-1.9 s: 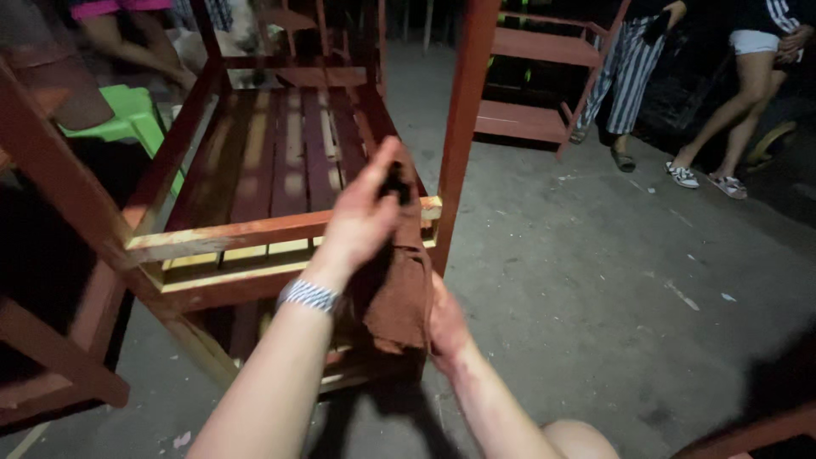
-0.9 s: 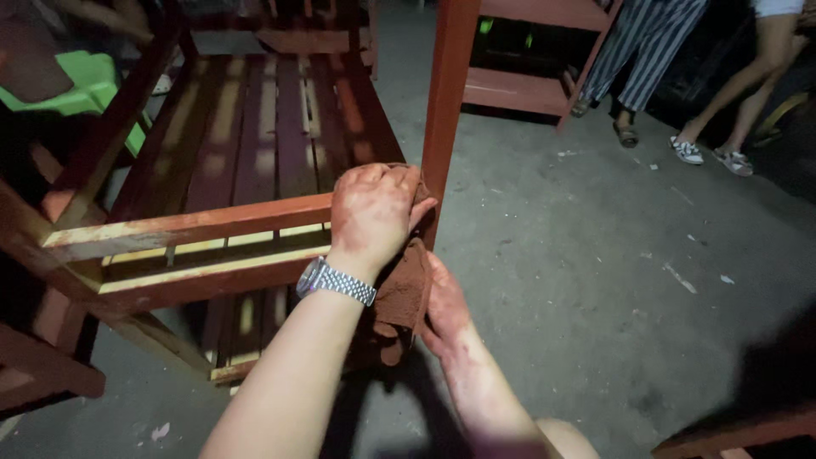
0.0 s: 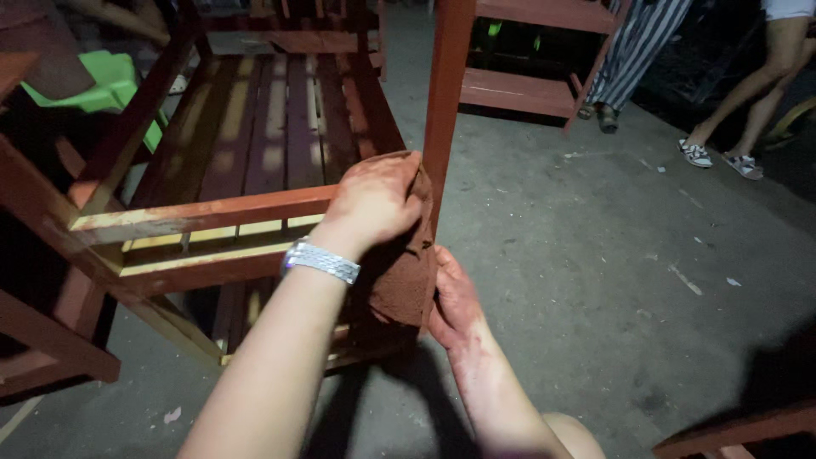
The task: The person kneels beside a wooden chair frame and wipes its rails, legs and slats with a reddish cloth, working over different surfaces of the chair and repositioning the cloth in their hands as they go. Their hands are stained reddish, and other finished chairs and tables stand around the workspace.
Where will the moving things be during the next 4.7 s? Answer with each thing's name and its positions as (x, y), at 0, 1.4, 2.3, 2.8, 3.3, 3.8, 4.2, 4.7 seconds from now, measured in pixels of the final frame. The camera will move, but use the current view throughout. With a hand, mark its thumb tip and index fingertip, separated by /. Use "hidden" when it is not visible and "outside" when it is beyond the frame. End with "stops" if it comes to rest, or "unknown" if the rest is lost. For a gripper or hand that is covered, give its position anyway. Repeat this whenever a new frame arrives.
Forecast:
reddish-brown cloth: (400, 255) (311, 254) (373, 236) (310, 260) (411, 278) (389, 199) (391, 208) (319, 228)
left hand: (416, 194)/(415, 149) (327, 219)/(293, 197) (384, 196)/(373, 173) (289, 199)/(285, 184) (205, 230)/(202, 220) (161, 246)/(125, 233) (178, 240)/(135, 227) (178, 244)/(138, 232)
right hand: (421, 258)/(416, 246) (339, 291)/(335, 269) (376, 256)/(371, 237) (345, 280)/(345, 256) (439, 243)/(434, 230) (400, 198)/(375, 139) (372, 200)/(378, 146) (292, 183)/(313, 174)

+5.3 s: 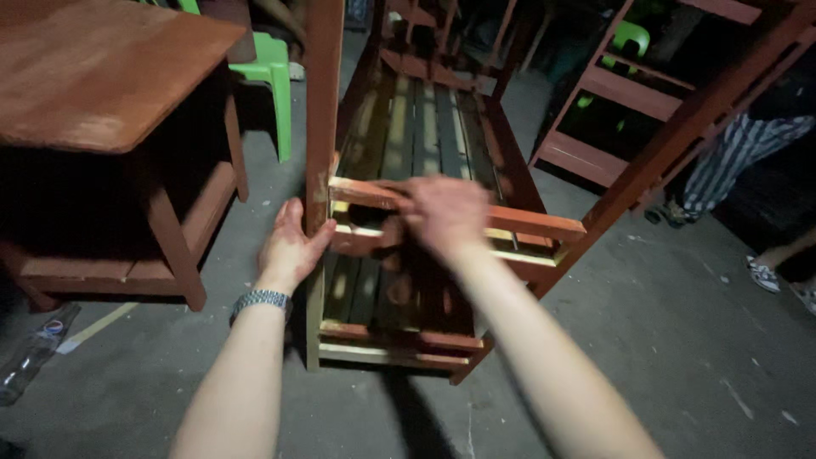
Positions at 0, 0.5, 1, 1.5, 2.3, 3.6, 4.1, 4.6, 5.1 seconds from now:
reddish-brown cloth: (414, 249) (502, 255) (391, 238) (439, 236) (394, 234) (350, 228) (361, 238) (361, 208) (342, 114)
right hand: (407, 211)/(421, 195) (518, 197)/(518, 198) (371, 207)/(388, 179) (433, 217)/(453, 171) (398, 208)/(409, 174) (347, 162)/(354, 152) (348, 201)/(339, 172) (333, 195)/(341, 160) outside/(393, 8)

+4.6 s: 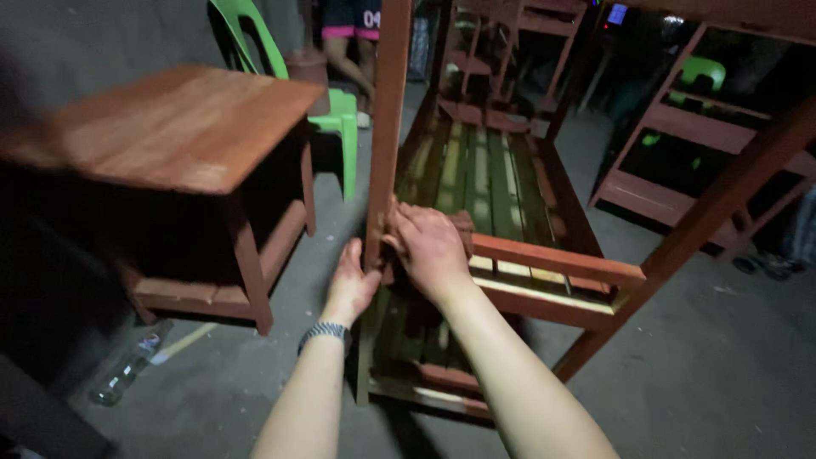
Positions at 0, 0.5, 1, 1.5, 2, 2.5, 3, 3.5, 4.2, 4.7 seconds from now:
reddish-brown cloth: (414, 249) (400, 165) (406, 199) (374, 188) (383, 167) (381, 172) (376, 164) (373, 217) (379, 233) (388, 229)
left hand: (379, 267)/(360, 238) (376, 267)/(361, 233) (361, 241)/(369, 229) (362, 240)/(374, 231) (354, 233)/(371, 227) (365, 238)/(371, 221) (383, 251)/(379, 230) (348, 240)/(364, 229) (351, 242)/(366, 229) (376, 263)/(370, 247)
right hand: (389, 236)/(398, 205) (459, 58)/(448, 74) (358, 190)/(405, 157) (352, 125)/(418, 64) (343, 84)/(412, 14) (345, 76)/(412, 1) (329, 76)/(415, 8) (353, 177)/(405, 146) (347, 210)/(383, 159) (388, 247)/(390, 208)

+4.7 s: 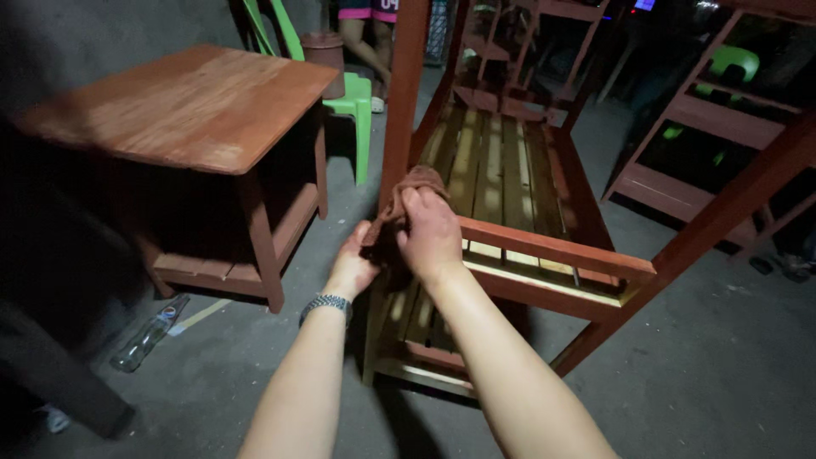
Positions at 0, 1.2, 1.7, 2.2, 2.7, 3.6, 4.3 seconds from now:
reddish-brown cloth: (403, 214) (437, 263) (428, 243) (403, 290) (379, 256) (401, 273) (395, 278)
left hand: (389, 248)/(383, 232) (395, 246)/(374, 220) (396, 253)/(374, 223) (373, 311)/(381, 291) (359, 231)/(359, 203) (388, 208)/(384, 192) (385, 190)/(385, 181)
right hand: (402, 232)/(405, 194) (397, 223)/(415, 210) (414, 224)/(407, 193) (403, 267)/(397, 260) (374, 361)/(373, 338) (427, 313)/(425, 301) (428, 312)/(423, 304)

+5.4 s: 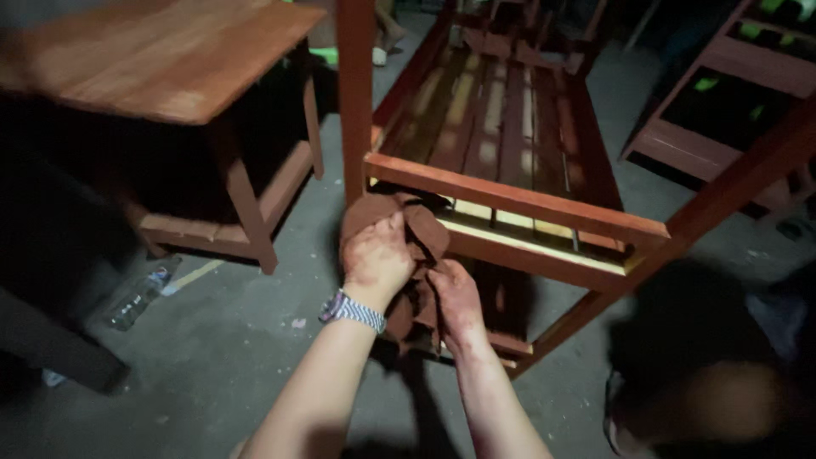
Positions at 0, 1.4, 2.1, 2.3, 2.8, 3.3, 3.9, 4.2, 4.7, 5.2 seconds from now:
reddish-brown cloth: (408, 255) (415, 247) (568, 282) (528, 274) (498, 290) (562, 266) (387, 224) (492, 260) (563, 268) (593, 317)
left hand: (398, 239)/(398, 222) (418, 252)/(401, 226) (573, 304)/(561, 295) (525, 288)/(524, 263) (480, 315)/(480, 305) (354, 238)/(329, 208) (346, 208)/(355, 211) (368, 240)/(346, 201) (369, 241)/(346, 202) (375, 252)/(349, 220)
right hand: (431, 273)/(427, 264) (469, 275)/(469, 264) (600, 313)/(605, 302) (562, 301)/(565, 292) (543, 310)/(507, 275) (538, 283)/(580, 248) (360, 242)/(377, 194) (491, 287)/(499, 237) (570, 273)/(592, 243) (608, 294)/(621, 279)

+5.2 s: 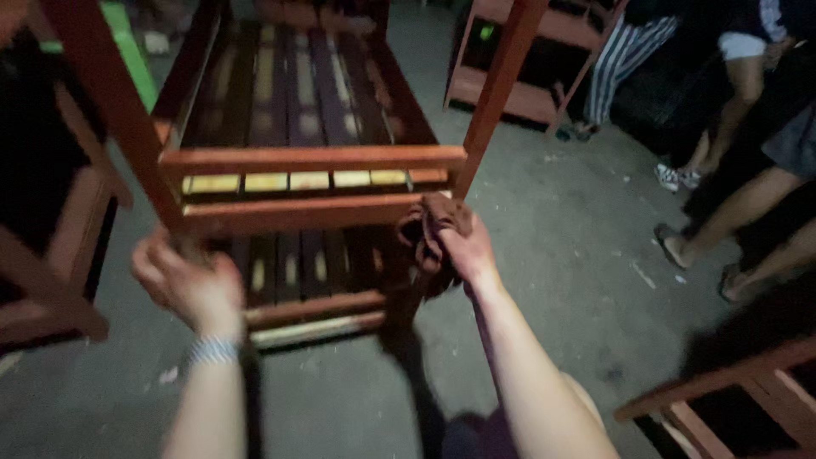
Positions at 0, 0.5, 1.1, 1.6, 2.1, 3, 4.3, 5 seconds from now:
reddish-brown cloth: (431, 240) (410, 281) (448, 243) (437, 247) (439, 243) (451, 227) (456, 225) (459, 223)
left hand: (214, 256)/(166, 232) (399, 212)/(391, 215) (439, 196)/(435, 191) (442, 215)/(441, 199) (426, 212)/(422, 194) (439, 189)/(434, 197) (450, 188)/(446, 182) (449, 192)/(445, 184)
right hand: (434, 217)/(443, 202) (423, 236)/(402, 238) (462, 215)/(471, 205) (450, 223)/(450, 208) (438, 231)/(450, 213) (436, 222)/(446, 210) (439, 218)/(447, 209) (438, 227)/(444, 209)

